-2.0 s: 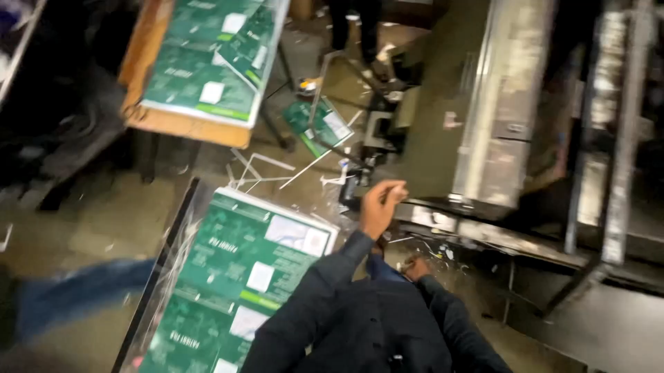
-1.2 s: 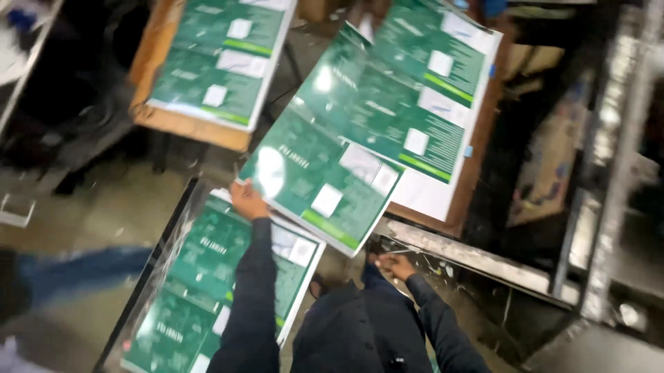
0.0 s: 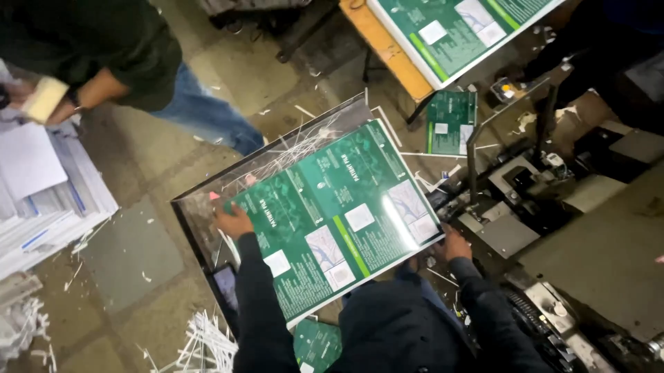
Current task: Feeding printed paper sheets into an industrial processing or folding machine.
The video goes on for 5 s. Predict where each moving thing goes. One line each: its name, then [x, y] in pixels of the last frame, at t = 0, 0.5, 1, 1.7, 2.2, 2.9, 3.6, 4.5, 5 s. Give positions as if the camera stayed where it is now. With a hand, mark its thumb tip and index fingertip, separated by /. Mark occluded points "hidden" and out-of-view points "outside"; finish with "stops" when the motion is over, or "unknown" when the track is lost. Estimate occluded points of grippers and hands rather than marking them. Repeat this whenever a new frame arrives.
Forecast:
green printed sheet: [327, 218] [353, 194] [353, 194] [353, 194] hidden hidden hidden hidden hidden
green printed sheet: hidden hidden outside [392, 172] [319, 209] [331, 189] [331, 189] hidden hidden
green printed sheet: [456, 26] [456, 26] [456, 26] [456, 26] hidden hidden outside [330, 196] [333, 214]
left hand: [234, 204]/[218, 199] [461, 212]/[464, 209] [626, 200]/[610, 184] unknown
right hand: [434, 243]/[442, 221] [441, 285]/[456, 274] [459, 307]/[461, 312] [481, 221]/[474, 220] [433, 225]/[442, 207] [426, 238]/[443, 226] [465, 310]/[463, 313] [453, 211]/[454, 204] [437, 237]/[446, 211]

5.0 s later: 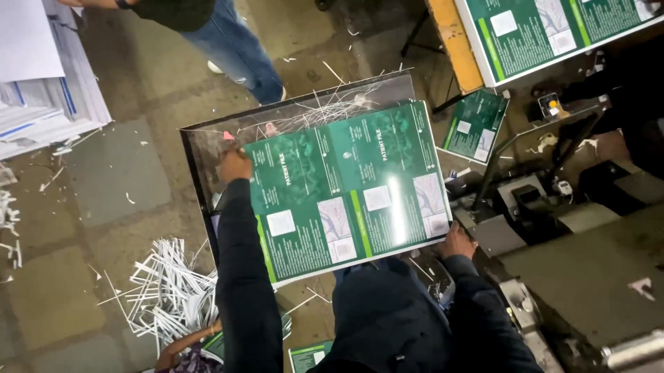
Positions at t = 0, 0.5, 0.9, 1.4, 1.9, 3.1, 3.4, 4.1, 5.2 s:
green printed sheet: [342, 192] [345, 176] [345, 176] [345, 176] [345, 176] hidden hidden hidden hidden
green printed sheet: hidden hidden hidden [585, 263] [465, 164] [350, 174] [343, 174] [343, 174] hidden
green printed sheet: [559, 6] [559, 6] [559, 6] [559, 6] [559, 6] hidden hidden [596, 243] [335, 185]
left hand: [242, 150]/[236, 144] [330, 177]/[333, 172] [578, 258]/[581, 255] [603, 230]/[598, 222] [402, 108]/[394, 106] [324, 170]/[315, 155] [408, 184]/[411, 168] [592, 211]/[584, 199] [233, 152]/[224, 154]
right hand: [440, 240]/[456, 218] [426, 248]/[444, 237] [432, 280]/[439, 281] [437, 310]/[437, 311] [505, 251]/[492, 242] [449, 234]/[470, 218] [443, 244]/[456, 235] [437, 310]/[438, 310] [442, 224]/[451, 220]

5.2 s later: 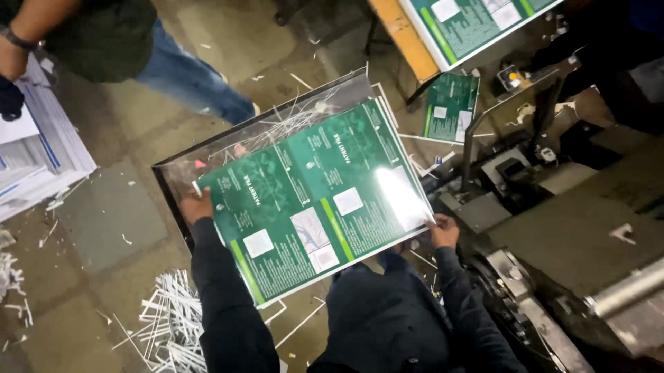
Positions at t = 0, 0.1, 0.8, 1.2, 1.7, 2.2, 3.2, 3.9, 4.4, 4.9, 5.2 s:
green printed sheet: [313, 202] [316, 201] [324, 184] [324, 184] [324, 184] hidden hidden hidden hidden hidden hidden
green printed sheet: outside outside outside outside [519, 150] [335, 168] [307, 194] [307, 194] [307, 194] hidden hidden
green printed sheet: [477, 23] [477, 23] [477, 23] [477, 23] [477, 23] [477, 23] hidden outside [489, 136] [319, 186] [320, 196]
left hand: [207, 187]/[199, 191] [214, 185]/[198, 183] [308, 168]/[301, 158] [622, 242]/[624, 244] [498, 129]/[493, 124] [211, 157]/[196, 146] [287, 173]/[287, 165] [619, 229]/[610, 211] [416, 119]/[420, 120] [202, 172]/[200, 174] [215, 175]/[199, 168]
right hand: [427, 222]/[436, 215] [422, 229]/[438, 209] [421, 241]/[437, 223] [434, 286]/[445, 284] [439, 280]/[442, 276] [454, 207]/[455, 201] [412, 225]/[427, 211] [436, 283]/[435, 287] [444, 260]/[445, 255] [433, 209]/[436, 207] [426, 227]/[435, 209]

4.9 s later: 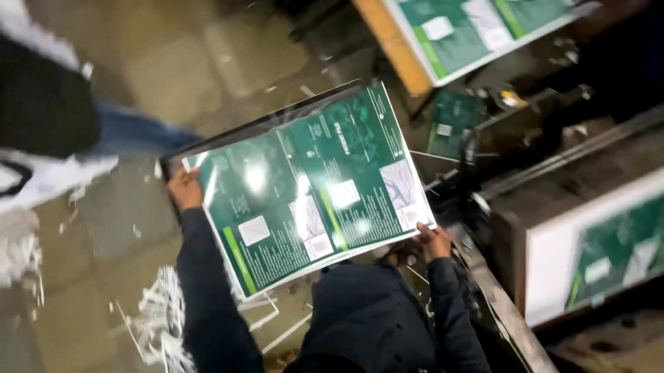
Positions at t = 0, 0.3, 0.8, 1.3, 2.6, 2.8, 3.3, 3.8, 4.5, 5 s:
green printed sheet: [617, 249] hidden hidden hidden [302, 181] [301, 195] [300, 191] [310, 175] stops
green printed sheet: [477, 31] [477, 31] [477, 31] [477, 31] [477, 31] hidden hidden hidden [575, 238] [398, 158]
left hand: [198, 169]/[196, 171] [213, 175]/[199, 166] [247, 175]/[243, 169] [539, 238]/[544, 236] [183, 154]/[182, 157] [203, 165]/[195, 166] [208, 164]/[198, 153] [429, 199]/[433, 192] [545, 186]/[541, 177] [275, 121]/[267, 128]
right hand: [422, 224]/[425, 222] [415, 241]/[425, 224] [401, 245]/[418, 232] [422, 287]/[428, 289] [408, 222]/[408, 220] [409, 220]/[423, 218] [408, 225]/[411, 215] [410, 260]/[417, 257] [431, 301]/[432, 300] [466, 223]/[461, 221]

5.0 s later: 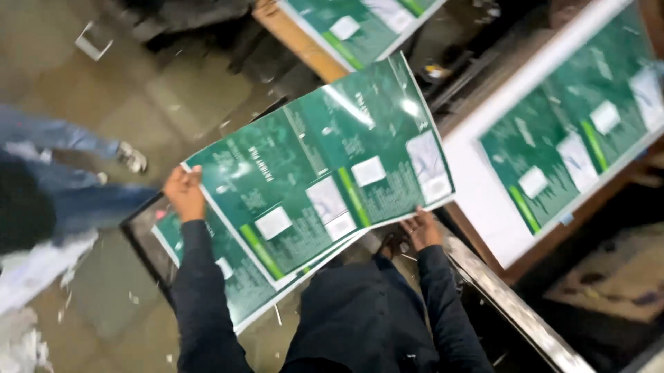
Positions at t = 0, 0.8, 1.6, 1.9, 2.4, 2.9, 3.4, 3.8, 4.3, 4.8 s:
green printed sheet: [322, 171] [241, 225] [301, 205] [301, 205] [301, 205] hidden hidden hidden hidden hidden
green printed sheet: [576, 119] hidden hidden [636, 175] [441, 126] [266, 215] [276, 223] [267, 214] stops
green printed sheet: [358, 23] [358, 23] [358, 23] [358, 23] [358, 23] [358, 23] hidden hidden hidden [511, 191]
left hand: [199, 169]/[193, 178] [168, 226]/[156, 222] [475, 219]/[484, 211] [560, 188]/[550, 169] [365, 118]/[366, 116] [149, 224]/[149, 227] [172, 221]/[169, 220] [215, 215]/[213, 208] [480, 201]/[486, 198] [486, 145]/[477, 140]
right hand: [421, 209]/[417, 207] [377, 232]/[382, 217] [407, 279]/[414, 277] [420, 297]/[420, 301] [418, 257]/[417, 253] [383, 218]/[384, 214] [386, 229]/[389, 216] [373, 229]/[381, 217] [406, 273]/[413, 271] [428, 298]/[428, 296]

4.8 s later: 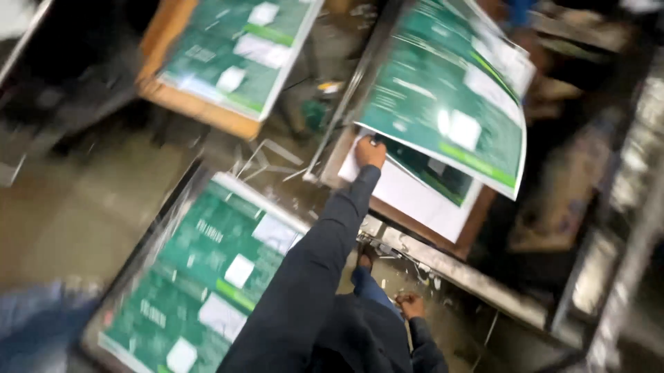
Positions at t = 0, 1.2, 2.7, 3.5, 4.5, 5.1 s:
green printed sheet: [425, 171] [214, 282] [189, 263] hidden hidden hidden
green printed sheet: [451, 93] hidden [391, 176] [183, 279] [156, 311] [163, 293]
left hand: [380, 141]/[372, 138] [122, 326]/[110, 323] [346, 139]/[341, 143] [82, 339]/[83, 336] [98, 342]/[88, 345] [371, 163]/[370, 158]
right hand: [398, 297]/[399, 295] [332, 251]/[324, 226] [380, 297]/[381, 295] [288, 251]/[286, 246] [291, 268]/[300, 272] [379, 306]/[377, 306]

